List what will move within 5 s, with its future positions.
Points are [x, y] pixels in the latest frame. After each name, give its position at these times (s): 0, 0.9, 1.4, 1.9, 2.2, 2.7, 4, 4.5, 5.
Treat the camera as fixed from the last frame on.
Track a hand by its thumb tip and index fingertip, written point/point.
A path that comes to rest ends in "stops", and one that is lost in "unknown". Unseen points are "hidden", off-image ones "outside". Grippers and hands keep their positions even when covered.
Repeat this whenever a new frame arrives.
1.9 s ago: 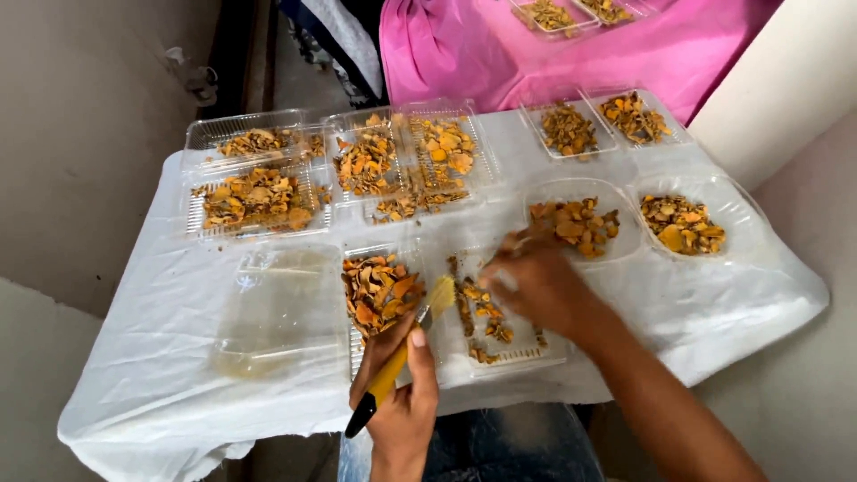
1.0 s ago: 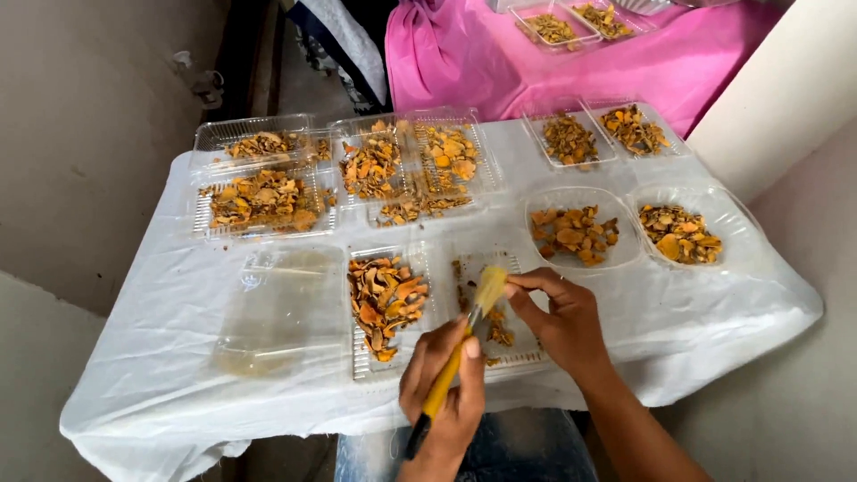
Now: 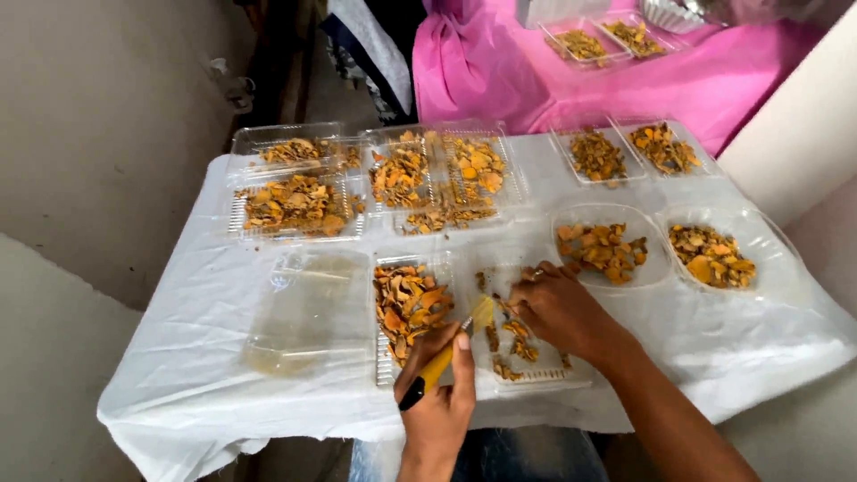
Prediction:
yellow and black paintbrush: [445, 356] [448, 363] [478, 367] [442, 366] [436, 368] [467, 374] [446, 364] stops
dried turmeric piece: hidden [517, 296] [550, 291] hidden hidden hidden hidden hidden hidden
left hand: [464, 342]/[459, 327] [466, 351]/[459, 327] [500, 354]/[497, 345] [464, 350]/[459, 329] [457, 353]/[452, 334] [487, 364]/[488, 344] [468, 348]/[465, 330] stops
right hand: [516, 303]/[521, 318] [527, 304]/[517, 300] [555, 301]/[549, 298] [548, 303]/[540, 297] [526, 334]/[517, 344] [535, 324]/[527, 312] [527, 373]/[506, 356] [527, 352]/[528, 356] [520, 354]/[519, 363]

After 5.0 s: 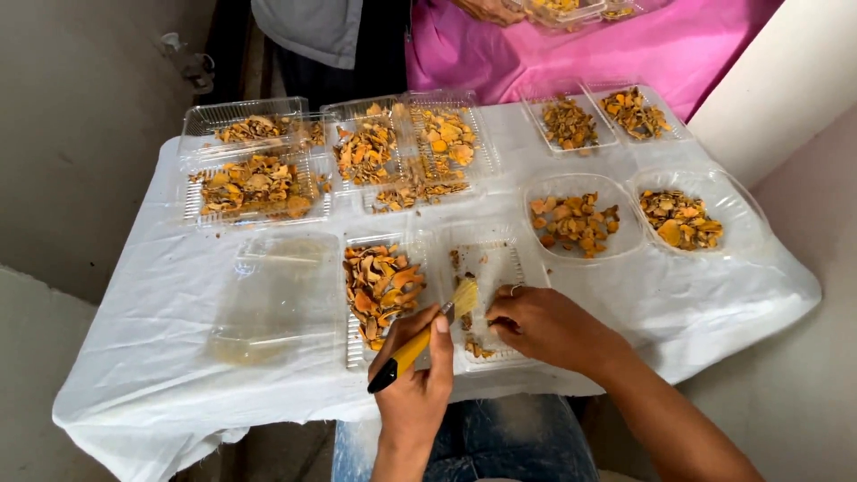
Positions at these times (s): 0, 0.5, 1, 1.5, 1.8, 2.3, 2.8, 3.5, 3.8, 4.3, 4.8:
yellow and black paintbrush: [420, 339] [460, 344] [442, 343] [396, 332] [399, 331] [402, 331] [404, 328] [413, 345] [449, 344] [418, 326] [421, 325]
clear ribbed plastic tray with crumbs: [495, 301] [495, 301] [495, 301] [495, 301] [495, 301] [495, 303] [502, 284] stops
left hand: [443, 328]/[437, 312] [478, 338]/[472, 316] [464, 326]/[456, 310] [417, 318]/[409, 299] [420, 316]/[412, 297] [421, 316]/[413, 299] [424, 315]/[416, 302] [435, 334]/[425, 311] [465, 335]/[460, 312] [440, 315]/[433, 295] [440, 316]/[435, 298]
right hand: [496, 327]/[496, 335] [518, 286]/[508, 270] [583, 232]/[582, 216] [493, 290]/[463, 263] [485, 291]/[456, 265] [472, 361]/[465, 327] [512, 309]/[496, 316] [518, 279]/[511, 267] [528, 273]/[521, 257] [590, 225]/[585, 213] [499, 314]/[511, 329]

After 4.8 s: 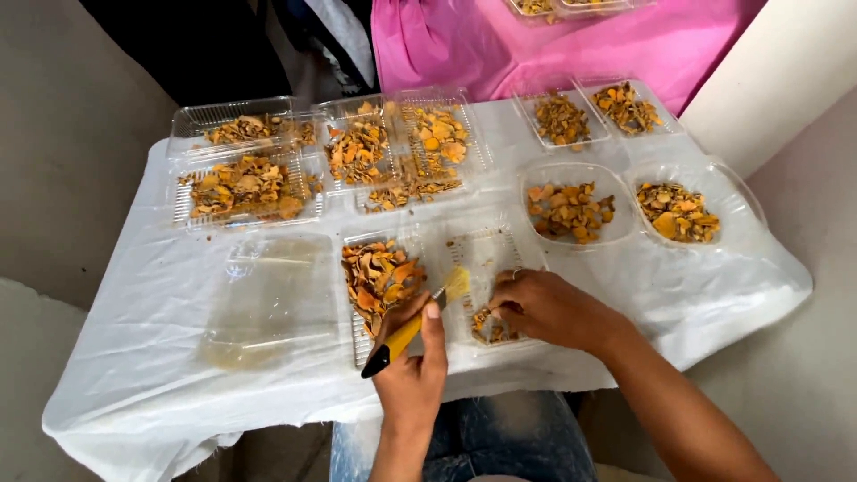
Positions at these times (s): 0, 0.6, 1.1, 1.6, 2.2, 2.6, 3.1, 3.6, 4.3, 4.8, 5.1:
yellow and black paintbrush: [414, 324] [456, 337] [417, 329] [415, 330] [450, 332] [445, 337] [422, 326] [423, 325] [420, 325] [420, 325] [453, 345]
left hand: [433, 314]/[428, 297] [473, 332]/[467, 308] [438, 316]/[433, 298] [435, 318]/[430, 302] [469, 326]/[467, 304] [464, 326]/[460, 305] [442, 316]/[441, 302] [442, 313]/[441, 302] [437, 313]/[438, 303] [438, 313]/[437, 303] [470, 337]/[470, 323]
right hand: [492, 311]/[504, 326] [511, 280]/[503, 271] [517, 283]/[506, 262] [490, 332]/[520, 336] [521, 268]/[514, 263] [524, 262]/[515, 255] [578, 203]/[583, 199] [532, 304]/[490, 270] [514, 299]/[491, 295] [509, 319]/[505, 317] [512, 288]/[506, 276]

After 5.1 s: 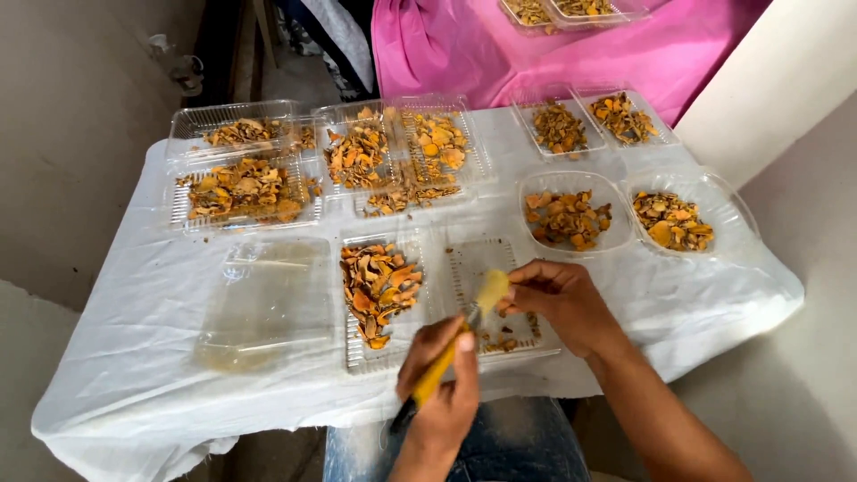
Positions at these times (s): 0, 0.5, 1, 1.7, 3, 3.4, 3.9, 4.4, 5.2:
yellow and black paintbrush: [451, 349] [439, 342] [429, 332] [417, 334] [423, 332] [421, 334] [437, 327] [458, 338] [403, 327]
pinch of dried turmeric bits: hidden hidden hidden hidden hidden [493, 333] [520, 275] [530, 262] hidden
left hand: [469, 342]/[469, 328] [460, 329]/[453, 315] [446, 322]/[442, 308] [436, 322]/[431, 308] [440, 320]/[437, 309] [439, 323]/[435, 310] [459, 319]/[460, 303] [477, 331]/[474, 314] [421, 315]/[417, 300]
right hand: [509, 294]/[503, 282] [557, 259]/[557, 250] [523, 307]/[489, 291] [475, 350]/[490, 349] [498, 352]/[503, 344] [500, 335]/[495, 332] [527, 272]/[523, 261] [537, 261]/[534, 249] [481, 332]/[460, 309]

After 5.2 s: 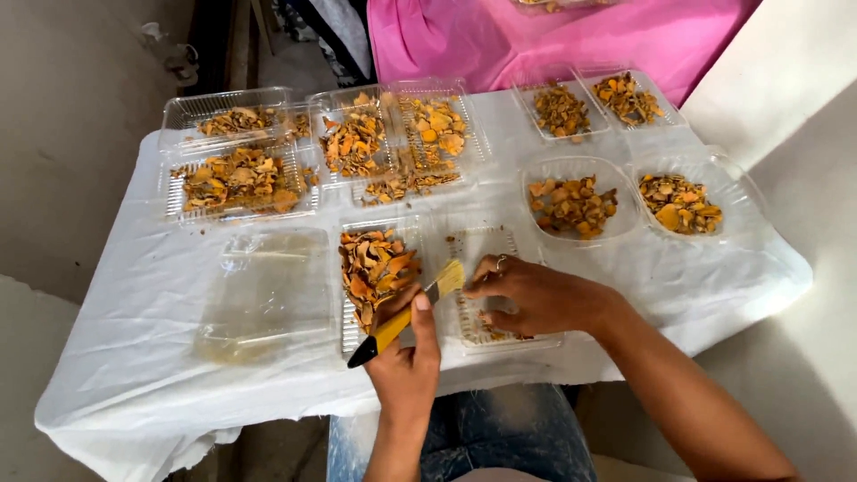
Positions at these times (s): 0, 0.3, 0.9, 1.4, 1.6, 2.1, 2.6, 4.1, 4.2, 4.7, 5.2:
yellow and black paintbrush: [404, 316] [406, 317] [422, 336] [420, 324] [391, 322] stops
left hand: [422, 304]/[418, 288] [423, 306]/[419, 290] [440, 329]/[438, 308] [442, 311]/[436, 292] [412, 309]/[404, 294] stops
right hand: [484, 319]/[462, 296] [488, 337]/[474, 321] [496, 274]/[482, 257] [547, 231]/[543, 212] [587, 205]/[581, 205] [478, 258]/[451, 233] [489, 280]/[463, 281] [547, 310]/[544, 328] [545, 306]/[544, 325] [527, 311]/[512, 310] [494, 310]/[456, 304]

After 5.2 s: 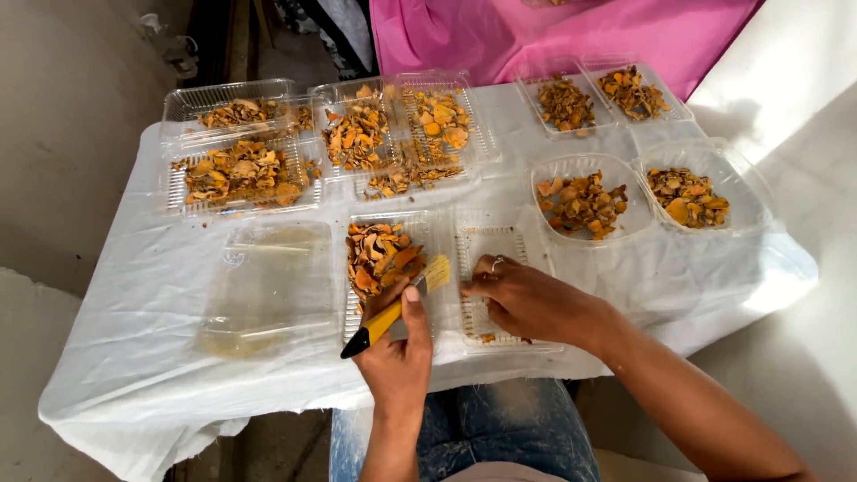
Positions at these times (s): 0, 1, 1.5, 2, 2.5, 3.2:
yellow and black paintbrush: [395, 309] [396, 310] [402, 321] [447, 320] [378, 325] [311, 388]
pinch of dried turmeric bits: hidden hidden [498, 276] [517, 262] hidden hidden
left hand: [413, 297]/[408, 285] [414, 298]/[409, 286] [424, 310]/[413, 290] [465, 309]/[461, 298] [405, 309]/[395, 291] [335, 381]/[339, 420]
right hand: [495, 301]/[458, 295] [494, 322]/[497, 334] [502, 276]/[492, 266] [523, 262]/[515, 249] [596, 202]/[584, 192] [546, 341]/[534, 322]

